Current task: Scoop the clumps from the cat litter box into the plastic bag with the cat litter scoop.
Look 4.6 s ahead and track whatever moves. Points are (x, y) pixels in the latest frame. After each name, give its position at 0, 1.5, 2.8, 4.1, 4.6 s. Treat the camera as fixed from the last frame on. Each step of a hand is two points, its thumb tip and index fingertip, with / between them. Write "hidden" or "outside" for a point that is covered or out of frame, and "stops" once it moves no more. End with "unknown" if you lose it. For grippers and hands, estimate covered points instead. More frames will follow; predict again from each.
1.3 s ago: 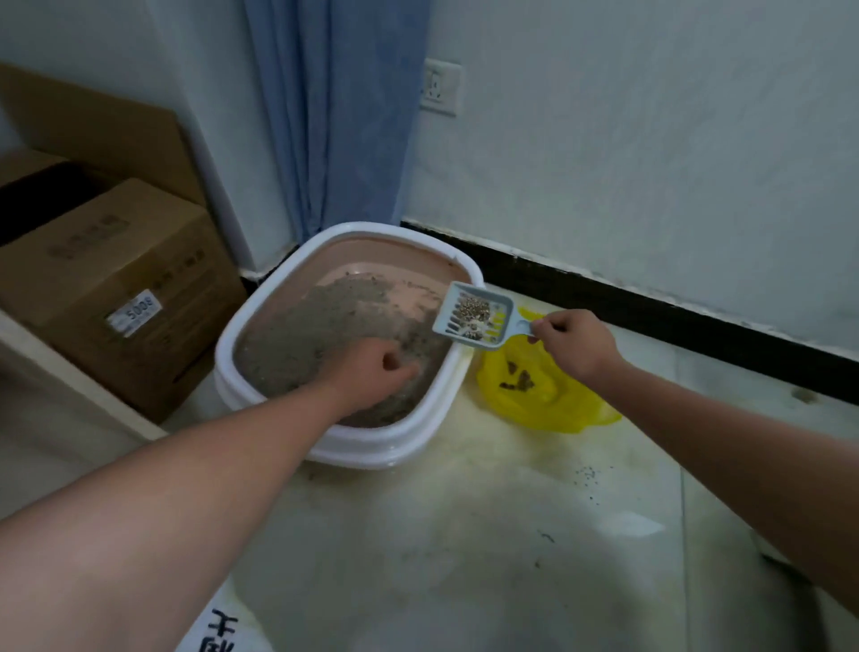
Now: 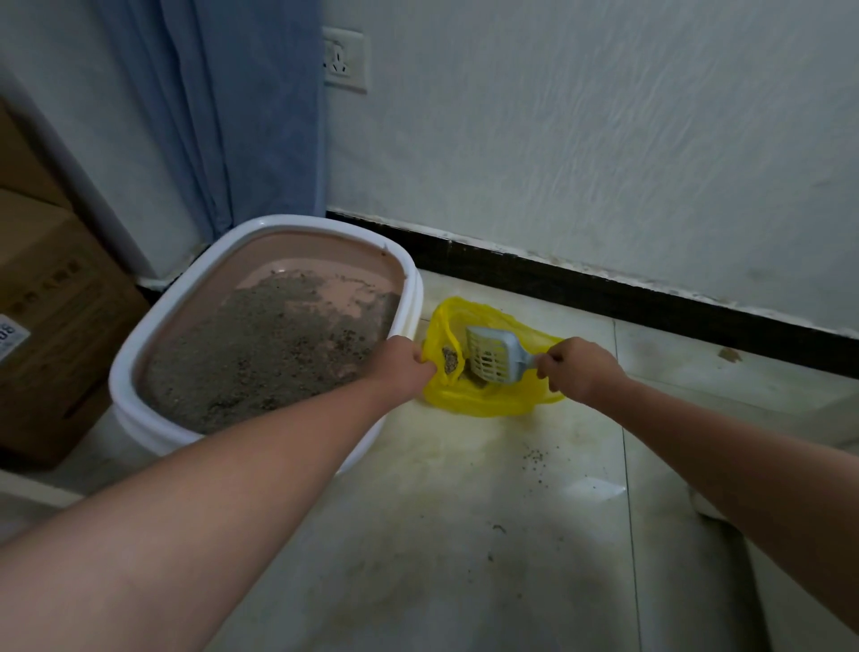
light blue cat litter scoop: (505, 358) (364, 312) (287, 352) (303, 330) (364, 301)
yellow plastic bag: (483, 366) (419, 351) stops
left hand: (425, 365)/(411, 373) (254, 449)/(218, 443) (262, 445)/(232, 428) (265, 447)/(212, 445) (316, 434)/(266, 433)
right hand: (541, 355)/(545, 378) (379, 297)/(396, 299) (296, 338)/(312, 345) (336, 324)/(355, 338) (401, 298)/(417, 316)

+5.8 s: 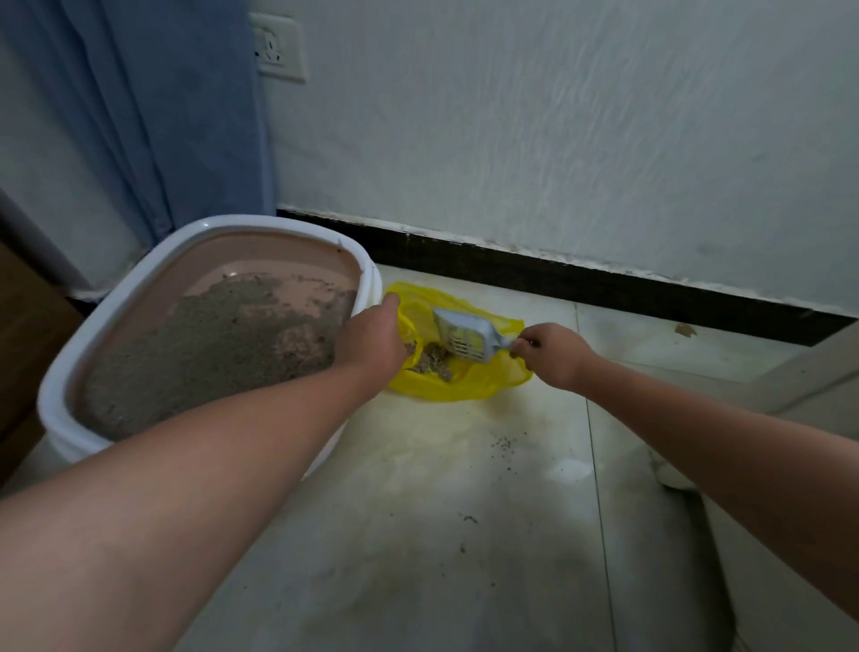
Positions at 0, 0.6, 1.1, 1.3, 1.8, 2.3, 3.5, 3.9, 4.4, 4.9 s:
light blue cat litter scoop: (478, 337) (463, 334) (403, 287) (356, 286) (311, 334) (287, 363) (230, 398) (206, 398) (188, 402) (200, 375)
yellow plastic bag: (452, 352) (443, 354) (421, 350) stops
left hand: (388, 330)/(392, 304) (377, 328)/(374, 307) (337, 365)/(312, 373) (284, 392)/(254, 405) (182, 467)/(147, 453) (176, 468)/(138, 459) (167, 468)/(120, 457) (165, 465)/(119, 457) (168, 467)/(121, 456) (171, 463)/(129, 447)
right hand: (516, 341)/(516, 359) (501, 339)/(502, 336) (439, 302)/(439, 294) (395, 301)/(393, 293) (345, 317)/(341, 306) (303, 347)/(300, 333) (256, 374)/(253, 373) (231, 388)/(231, 385) (211, 390)/(212, 394) (247, 361)/(248, 365)

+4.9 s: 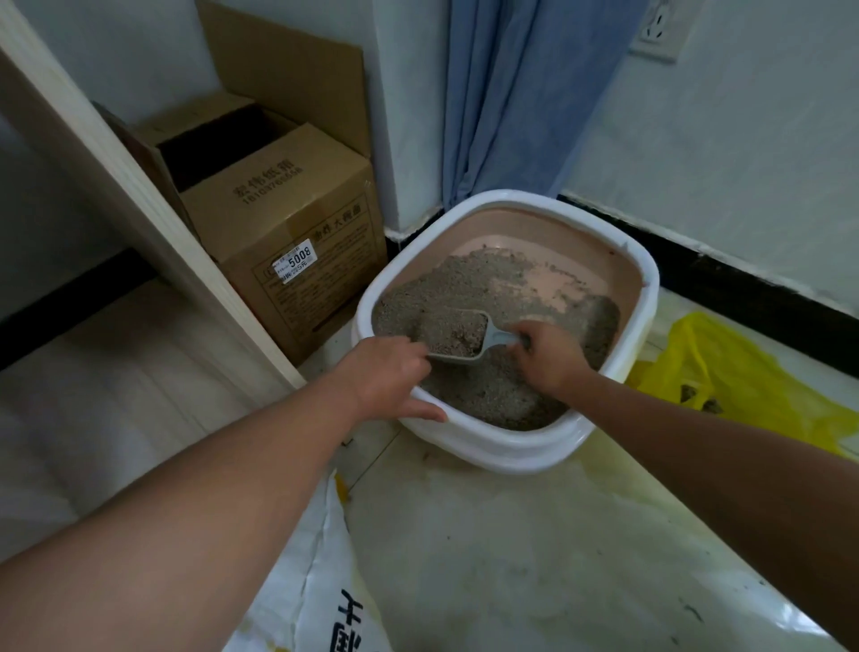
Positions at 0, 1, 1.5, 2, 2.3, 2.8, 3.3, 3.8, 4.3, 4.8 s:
light blue cat litter scoop: (470, 336) (508, 342) (525, 333) (620, 299) (711, 319) (839, 416) (771, 411) (774, 400) (722, 328) (597, 319)
yellow plastic bag: (725, 384) (725, 384) (725, 384) (725, 384) (725, 384) (776, 440) (762, 417) (758, 424) (709, 406) (709, 406)
left hand: (445, 409)/(412, 378) (446, 408)/(408, 382) (447, 408)/(409, 383) (578, 431)/(547, 421) (682, 378)/(644, 363) (703, 398)/(688, 391) (663, 369)/(661, 376) (671, 352)/(650, 368) (621, 418)/(612, 392) (477, 433)/(448, 413)
right hand: (515, 340)/(510, 343) (557, 346)/(553, 350) (579, 344)/(576, 345) (677, 319)/(670, 318) (779, 348)/(770, 337) outside (844, 428)/(834, 467) (855, 422)/(849, 428) (787, 354)/(786, 346) (643, 316)/(638, 307)

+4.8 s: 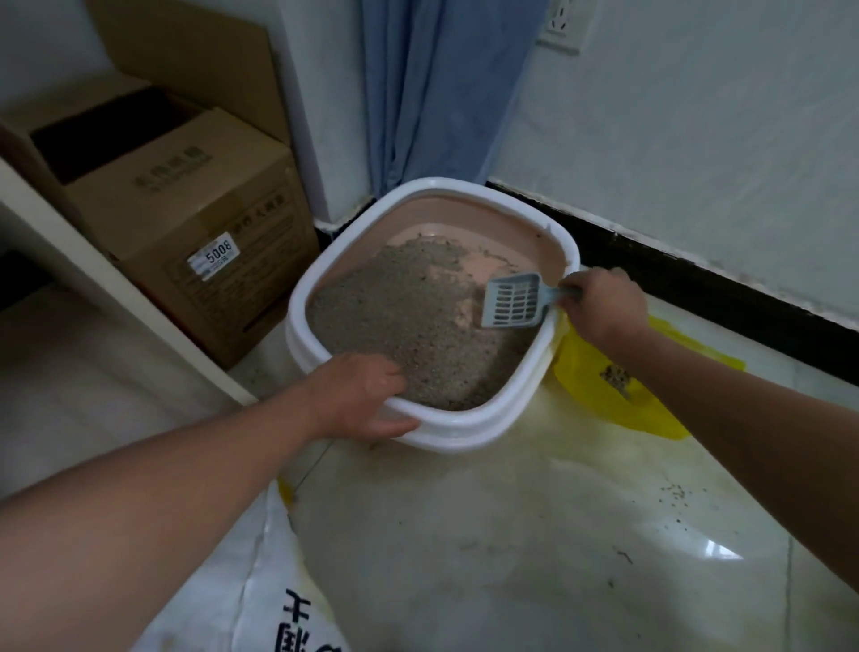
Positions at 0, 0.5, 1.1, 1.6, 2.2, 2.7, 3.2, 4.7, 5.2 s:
light blue cat litter scoop: (526, 298) (486, 314) (450, 360) (455, 326) (411, 362) (418, 328) (440, 308) (413, 260) (397, 258)
left hand: (417, 417)/(388, 401) (388, 403)/(367, 384) stops
right hand: (566, 293)/(562, 284) (514, 298)/(510, 288) (471, 336)/(454, 333) (487, 295)/(469, 289) (429, 334)/(417, 334) (460, 320)/(451, 317) (483, 305)/(478, 302) (446, 258)/(449, 268) (424, 268)/(425, 268)

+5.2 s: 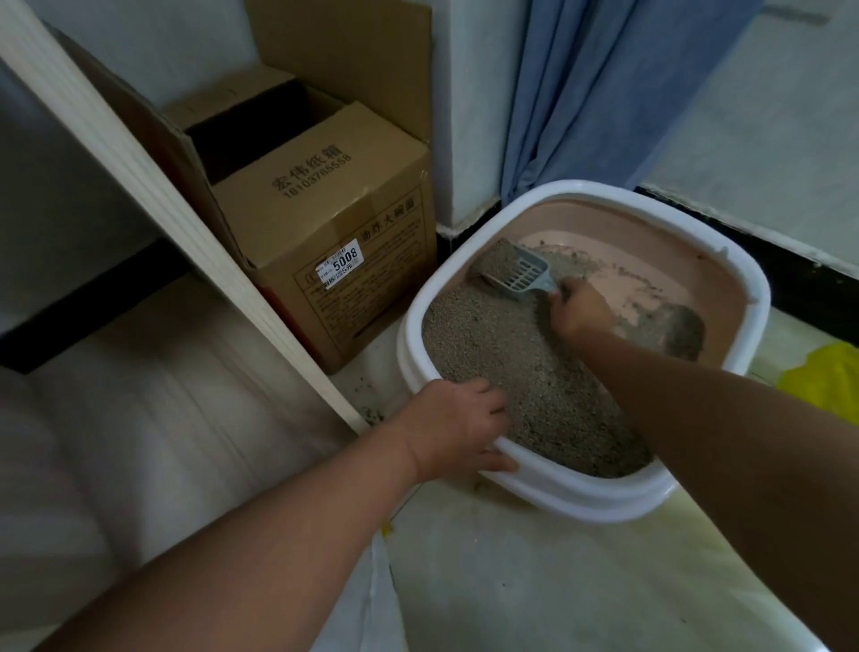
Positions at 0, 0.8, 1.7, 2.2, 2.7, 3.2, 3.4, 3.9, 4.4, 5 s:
light blue cat litter scoop: (521, 273) (573, 318) (858, 393) outside outside outside outside outside outside outside
yellow plastic bag: (825, 379) (825, 379) (825, 379) (838, 471) (827, 451) (793, 441) (799, 435) (797, 443) (849, 462) (819, 448)
left hand: (510, 459)/(485, 431) (522, 459)/(481, 430) (772, 412)/(706, 414) (836, 429)/outside (789, 393)/(812, 394) (741, 382)/(753, 384) (743, 382)/(755, 382) (748, 384)/(759, 385) outside/(843, 417) (754, 486)/(765, 460)
right hand: (553, 287)/(552, 286) (630, 336)/(620, 332) outside outside outside outside outside outside outside outside

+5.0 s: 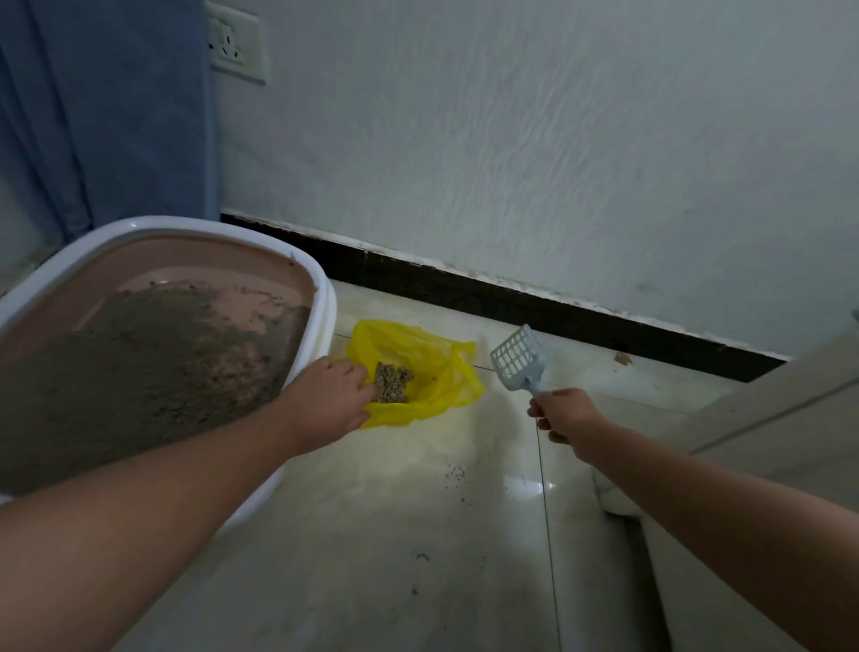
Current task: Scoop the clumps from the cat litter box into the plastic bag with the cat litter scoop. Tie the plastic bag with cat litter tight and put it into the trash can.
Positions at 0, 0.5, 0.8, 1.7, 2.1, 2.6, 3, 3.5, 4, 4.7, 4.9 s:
light blue cat litter scoop: (522, 367) (504, 388) (495, 388) (470, 342) (453, 343) (431, 343) (374, 347) (339, 359) stops
yellow plastic bag: (409, 374) (400, 378) (397, 378) (394, 362) (393, 410) (391, 445) (367, 503) (357, 501) (363, 507) (366, 472) (373, 449)
left hand: (350, 424)/(346, 402) (347, 411)/(329, 413) (349, 412)/(333, 414) (353, 378)/(340, 379) (384, 413)/(376, 334) (370, 447)/(377, 399) (343, 498)/(344, 484) (343, 485)/(337, 474) (344, 488)/(340, 476) (354, 448)/(346, 444) (366, 402)/(370, 396)
right hand: (540, 396)/(531, 405) (513, 426)/(500, 427) (501, 410)/(496, 426) (479, 363)/(477, 372) (461, 368)/(458, 378) (444, 371)/(439, 382) (385, 373)/(382, 384) (338, 411)/(343, 409) (333, 422)/(325, 389) (356, 381)/(369, 399) (399, 415)/(411, 402)

